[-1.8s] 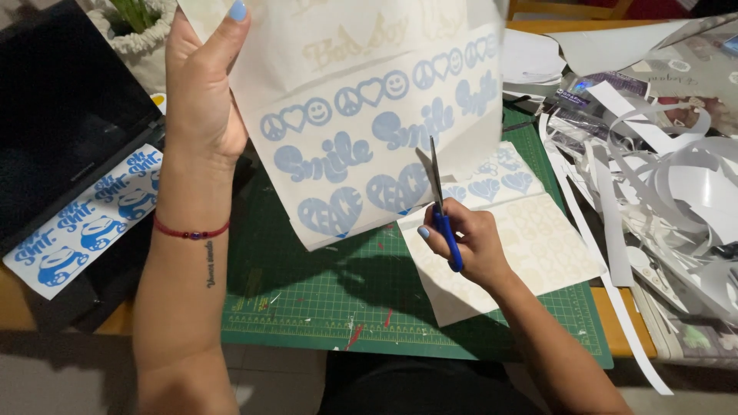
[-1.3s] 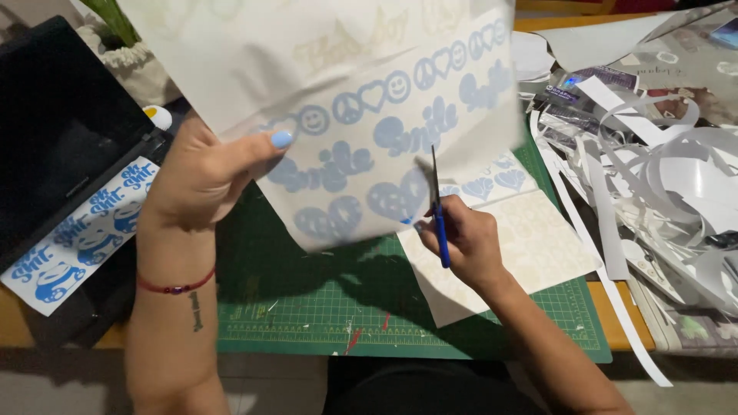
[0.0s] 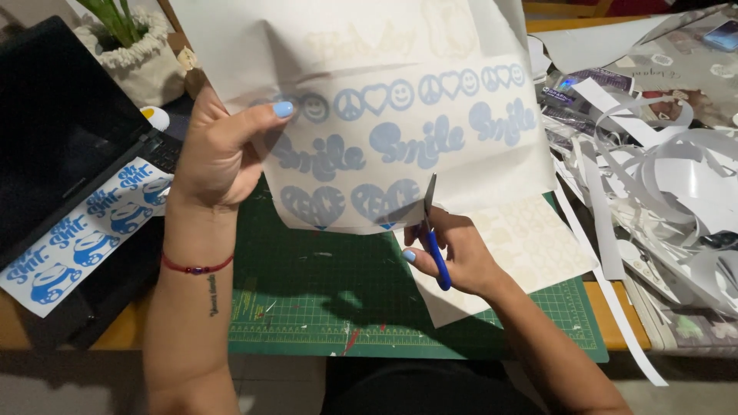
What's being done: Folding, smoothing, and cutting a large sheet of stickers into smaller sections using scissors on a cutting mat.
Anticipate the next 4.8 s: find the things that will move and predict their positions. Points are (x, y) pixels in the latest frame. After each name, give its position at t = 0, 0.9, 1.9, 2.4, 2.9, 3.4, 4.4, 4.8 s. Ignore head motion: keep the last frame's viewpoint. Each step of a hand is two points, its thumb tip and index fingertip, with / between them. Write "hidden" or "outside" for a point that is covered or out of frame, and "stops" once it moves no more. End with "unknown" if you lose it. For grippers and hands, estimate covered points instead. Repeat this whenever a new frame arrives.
blue-handled scissors: (430, 231) (441, 225) (505, 193) (454, 157) (490, 175) (509, 176) (446, 226) (459, 286)
large sticker sheet with blue Smile and heart designs: (369, 75) (379, 74) (306, 107) (298, 233) (361, 202) (381, 162) (339, 229) (345, 245)
left hand: (289, 106)/(288, 55) (297, 114)/(289, 54) (269, 170)/(235, 119) (307, 279)/(317, 270) (302, 230)/(311, 205) (196, 216)/(267, 172) (287, 269)/(275, 246) (291, 273)/(300, 255)
right hand: (403, 251)/(408, 244) (417, 236)/(424, 231) (497, 211)/(466, 188) (431, 159)/(434, 163) (465, 174)/(454, 170) (468, 168)/(477, 142) (425, 243)/(423, 239) (448, 311)/(435, 288)

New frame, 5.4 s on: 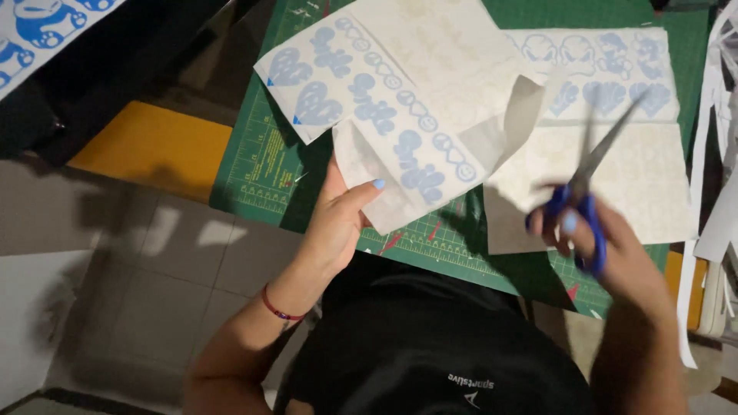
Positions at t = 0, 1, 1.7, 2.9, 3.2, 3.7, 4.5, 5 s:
blue-handled scissors: (577, 190) (457, 266) (461, 269) (464, 270) (469, 270) (463, 261) (438, 252) (437, 253)
large sticker sheet with blue Smile and heart designs: (404, 98) (415, 106) stops
left hand: (378, 181)/(356, 133) (393, 211)/(369, 150) (394, 212)/(365, 150) (391, 209)/(371, 148) (389, 212)/(372, 153) (393, 216)/(361, 150) stops
right hand: (564, 222)/(535, 194) (445, 302)/(453, 295) (449, 300)/(456, 302) (456, 302)/(466, 312) (470, 297)/(467, 313) (453, 287)/(472, 309) (422, 278)/(439, 291) (420, 278)/(434, 293)

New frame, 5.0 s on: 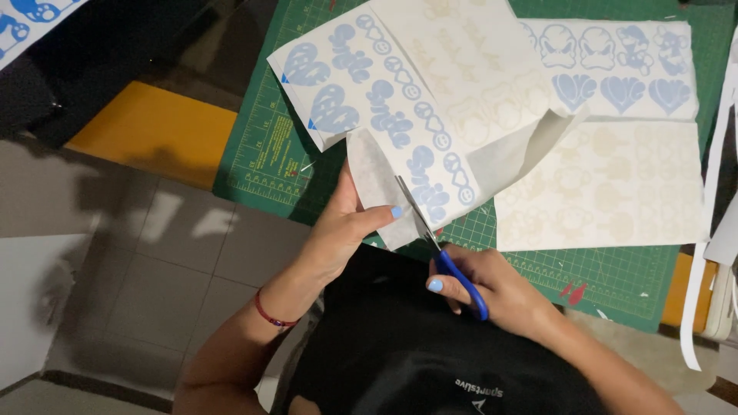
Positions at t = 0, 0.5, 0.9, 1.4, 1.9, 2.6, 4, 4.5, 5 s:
blue-handled scissors: (442, 252) (444, 251) (439, 241) (437, 232) (436, 230) (438, 225) (426, 207) (427, 250) (429, 169)
large sticker sheet with blue Smile and heart designs: (424, 106) (421, 106) (420, 106) (422, 105) (418, 105) (412, 105) (377, 95) stops
small translucent paper strip: hidden hidden hidden hidden hidden hidden (386, 224) (329, 212) (363, 212)
left hand: (397, 217)/(366, 143) (396, 218)/(365, 144) (399, 225)/(371, 152) (403, 233)/(379, 155) (400, 232)/(382, 155) (388, 202)/(369, 146) (386, 228)/(360, 150) (320, 198)/(310, 146) (351, 200)/(342, 132)
right hand: (423, 277)/(437, 293) (428, 280)/(438, 290) (424, 268)/(435, 280) (420, 257)/(434, 274) (419, 259)/(439, 273) (425, 250)/(450, 270) (410, 235)/(434, 253) (417, 285)/(418, 292) (396, 223)/(403, 178)

